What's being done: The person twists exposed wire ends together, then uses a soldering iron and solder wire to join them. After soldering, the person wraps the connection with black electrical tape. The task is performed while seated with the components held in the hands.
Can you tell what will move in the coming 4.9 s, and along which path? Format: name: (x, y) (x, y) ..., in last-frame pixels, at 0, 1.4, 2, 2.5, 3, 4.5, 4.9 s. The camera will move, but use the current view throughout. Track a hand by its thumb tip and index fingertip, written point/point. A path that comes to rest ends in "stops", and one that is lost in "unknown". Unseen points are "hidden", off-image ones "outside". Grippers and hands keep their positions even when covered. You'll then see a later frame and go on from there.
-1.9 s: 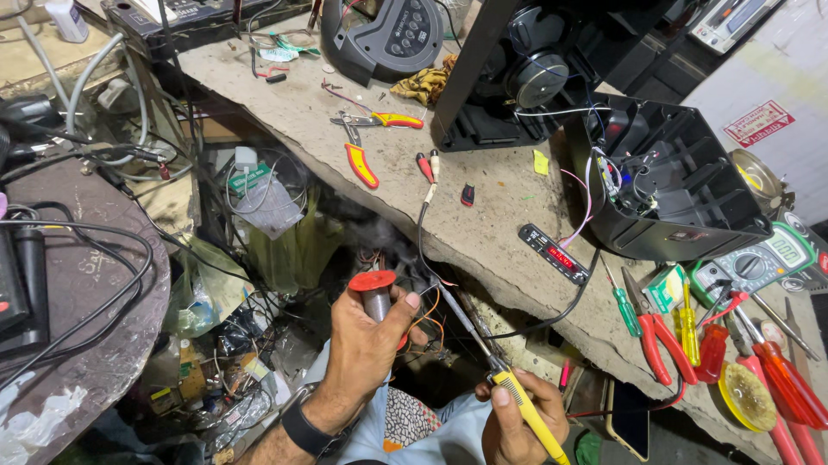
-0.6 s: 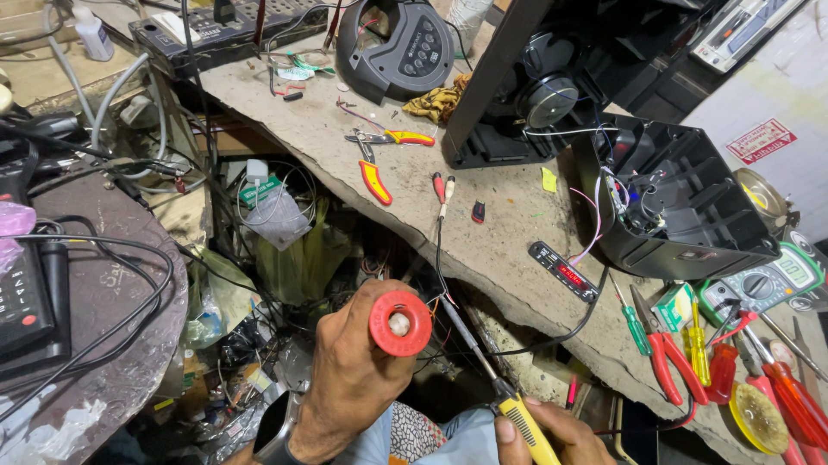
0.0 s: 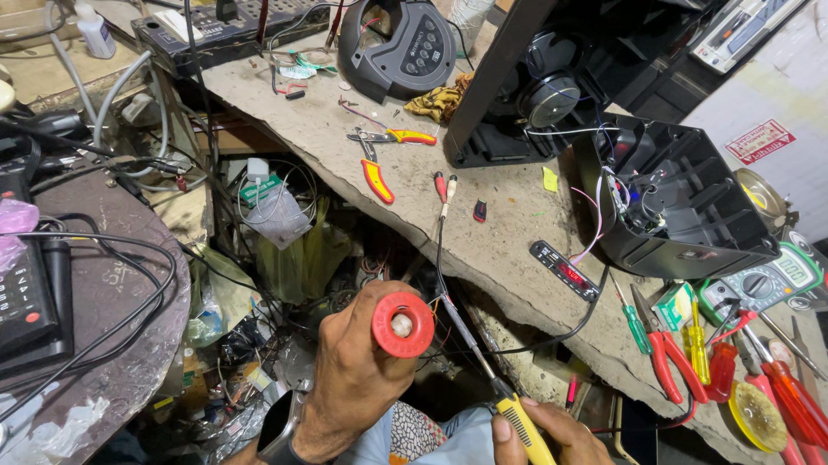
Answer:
red solder wire spool: (402, 325) (406, 326) (392, 327) (284, 341) hidden (305, 325) (492, 189)
yellow soldering iron: (514, 411) (518, 411) (588, 413) outside outside outside outside
long black cable with stripped end: (559, 340) (559, 340) (559, 340) (559, 340) (559, 340) (547, 343) (563, 357)
left hand: (420, 330)/(407, 292) (426, 327)/(412, 293) (416, 330)/(402, 298) (384, 319)/(362, 301) unknown
right hand: (505, 411)/(540, 405) (508, 410)/(542, 404) (585, 423)/(592, 411) outside outside (433, 372)/(441, 365) (439, 394)/(449, 386)

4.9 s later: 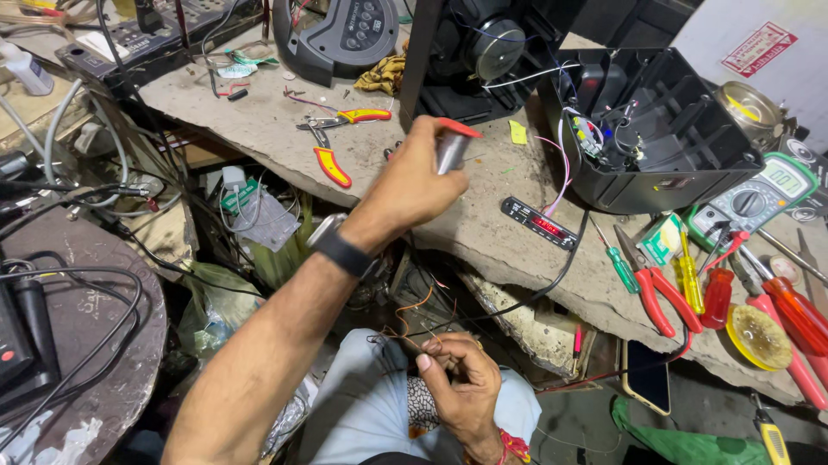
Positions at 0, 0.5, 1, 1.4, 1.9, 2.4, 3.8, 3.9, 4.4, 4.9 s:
red solder wire spool: (452, 149) (506, 174) (498, 173) stops
short RCA cable with red and white sockets: (414, 252) (414, 252) (414, 252) (414, 252) (414, 252) (414, 252) (401, 196) (399, 196) (402, 205) (405, 213)
long black cable with stripped end: (528, 301) (530, 293) (526, 281) (526, 282) (517, 274) (511, 276) (519, 271) (517, 270) (524, 272) (521, 278)
left hand: (459, 176)/(443, 137) (498, 171)/(488, 129) (421, 297)/(406, 277) (422, 307)/(411, 288) (422, 336)/(424, 320) (418, 343)/(422, 326) (417, 272)/(416, 274) (417, 271)/(414, 273) (420, 292)/(414, 298) (415, 308)/(413, 311)
right hand: (424, 358)/(432, 349) (431, 362)/(435, 360) (453, 354)/(454, 344) (464, 345)/(462, 338) (444, 346)/(454, 309) (437, 332)/(439, 330) (439, 283)/(436, 283) (435, 283)/(434, 283) (433, 290)/(433, 299) (432, 299)/(432, 301)

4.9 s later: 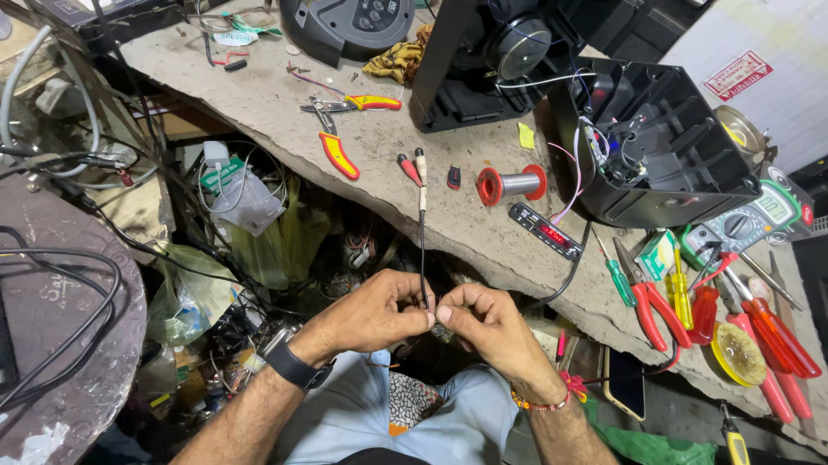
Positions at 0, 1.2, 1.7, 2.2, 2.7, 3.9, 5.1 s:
short RCA cable with red and white sockets: (423, 221) (423, 224) (431, 226) (430, 222) (431, 231) (435, 239) (438, 221)
left hand: (428, 320)/(424, 322) (444, 323)/(442, 313) (458, 316)/(453, 312) (452, 307)/(445, 306) (449, 307)/(444, 296) (448, 316)/(450, 302) (457, 310)/(454, 287)
right hand: (446, 311)/(443, 312) (460, 307)/(462, 302) (467, 309)/(471, 304) (466, 302)/(470, 298) (468, 297)/(460, 303) (464, 303)/(462, 315) (464, 311)/(468, 303)

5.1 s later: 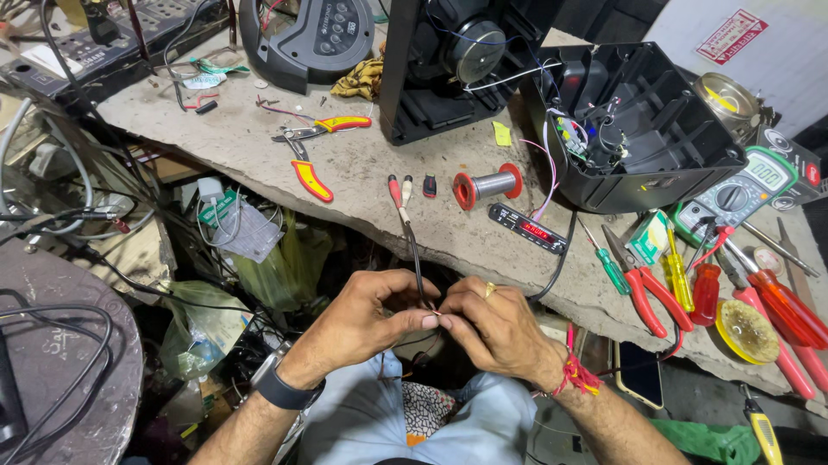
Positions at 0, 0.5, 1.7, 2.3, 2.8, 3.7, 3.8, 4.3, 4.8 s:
short RCA cable with red and white sockets: (410, 232) (405, 231) (413, 229) (399, 223) (409, 230) (405, 225) (407, 226) (398, 227) (391, 226)
left hand: (436, 319)/(434, 296) (430, 311)/(428, 304) (427, 313)/(427, 300) (425, 305)/(424, 293) (423, 312)/(422, 300) (417, 304)/(416, 293) (419, 305)/(418, 294) (421, 310)/(423, 302) (418, 302)/(418, 295)
right hand: (446, 319)/(450, 310) (451, 304)/(447, 315) (450, 311)/(455, 308) (454, 314)/(465, 285) (445, 314)/(447, 307) (439, 303)/(443, 297) (440, 302)/(442, 301) (447, 315)/(436, 296) (432, 306)/(437, 291)

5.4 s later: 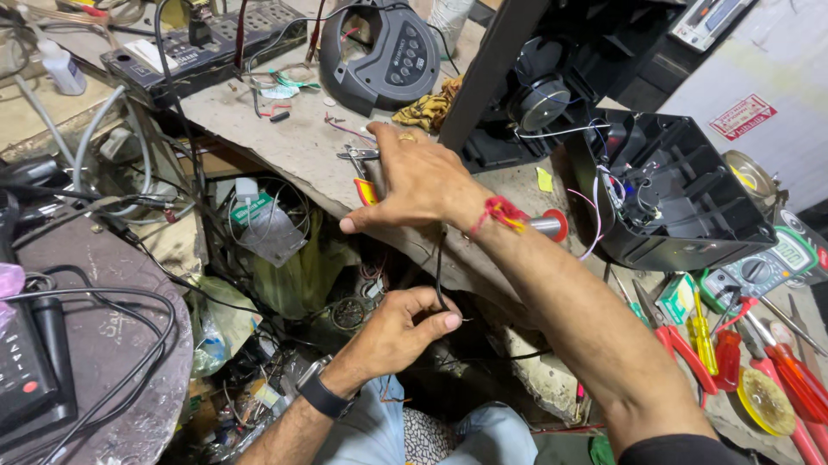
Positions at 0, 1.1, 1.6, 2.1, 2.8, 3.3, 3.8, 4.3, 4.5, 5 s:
short RCA cable with red and white sockets: (440, 258) (450, 240) (459, 247) (461, 245) (455, 241) (446, 241) (437, 240) (479, 252) (482, 251) (486, 258)
yellow and red wire stripper: (362, 171) (479, 386) (483, 375) (476, 374) (507, 400) (381, 203) (391, 166) stops
round yellow flux tin: (766, 402) (766, 402) (766, 402) (766, 402) (766, 402) (766, 402) (766, 402) (774, 408) (781, 415) (551, 383)
long black cable with stripped end: (524, 357) (560, 346) (565, 349) (566, 350) (567, 347) (556, 351) (546, 355) (562, 356) (568, 355) (582, 350)
left hand: (456, 319)/(456, 318) (472, 318)/(473, 319) (482, 328)/(482, 328) (480, 327)/(480, 328) (468, 317)/(468, 307) (453, 321)/(450, 313) (440, 332)/(445, 319) (492, 317)/(484, 333) (501, 317)/(493, 332) (503, 328)/(491, 332)
right hand: (353, 229)/(380, 125) (465, 404)/(489, 335) (471, 399)/(497, 329) (466, 398)/(487, 341) (500, 431)/(498, 349) (390, 242)/(379, 147) (489, 341)/(519, 296) (733, 409)/outside (748, 408)/outside (527, 408)/(597, 377)

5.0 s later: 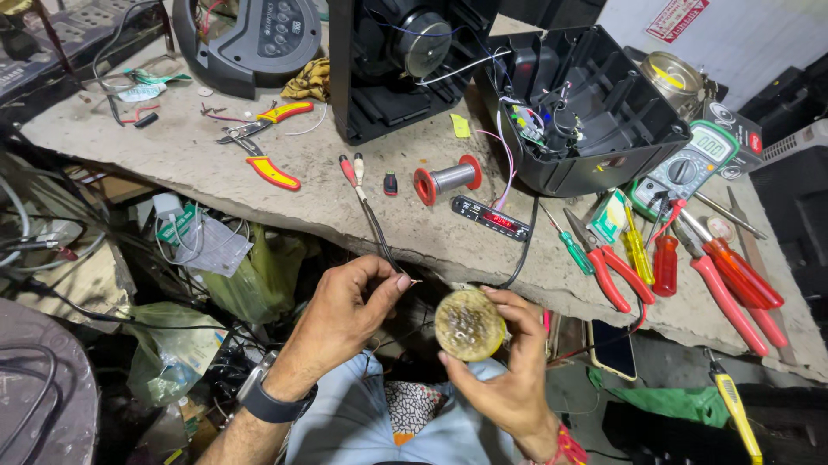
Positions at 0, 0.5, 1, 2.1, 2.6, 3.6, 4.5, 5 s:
red solder wire spool: (448, 180) (448, 180) (448, 180) (448, 180) (432, 180) (360, 362) (356, 379) (323, 339)
short RCA cable with red and white sockets: (369, 213) (366, 214) (368, 214) (351, 199) stops
round yellow flux tin: (468, 324) (431, 310) (439, 307) (701, 291) stops
left hand: (404, 282)/(398, 288) (398, 286)/(387, 287) (399, 284)/(387, 285) (338, 255)/(352, 258) (294, 271)/(294, 256) (373, 373)/(360, 327) (394, 374)/(372, 357) (358, 320)/(333, 310)
right hand: (448, 355)/(504, 308) (409, 340)/(452, 294) (419, 338)/(465, 299) (630, 291)/(666, 287) (434, 195)/(416, 160) (402, 368)/(390, 343) (414, 355)/(415, 351) (665, 355)/(645, 357)

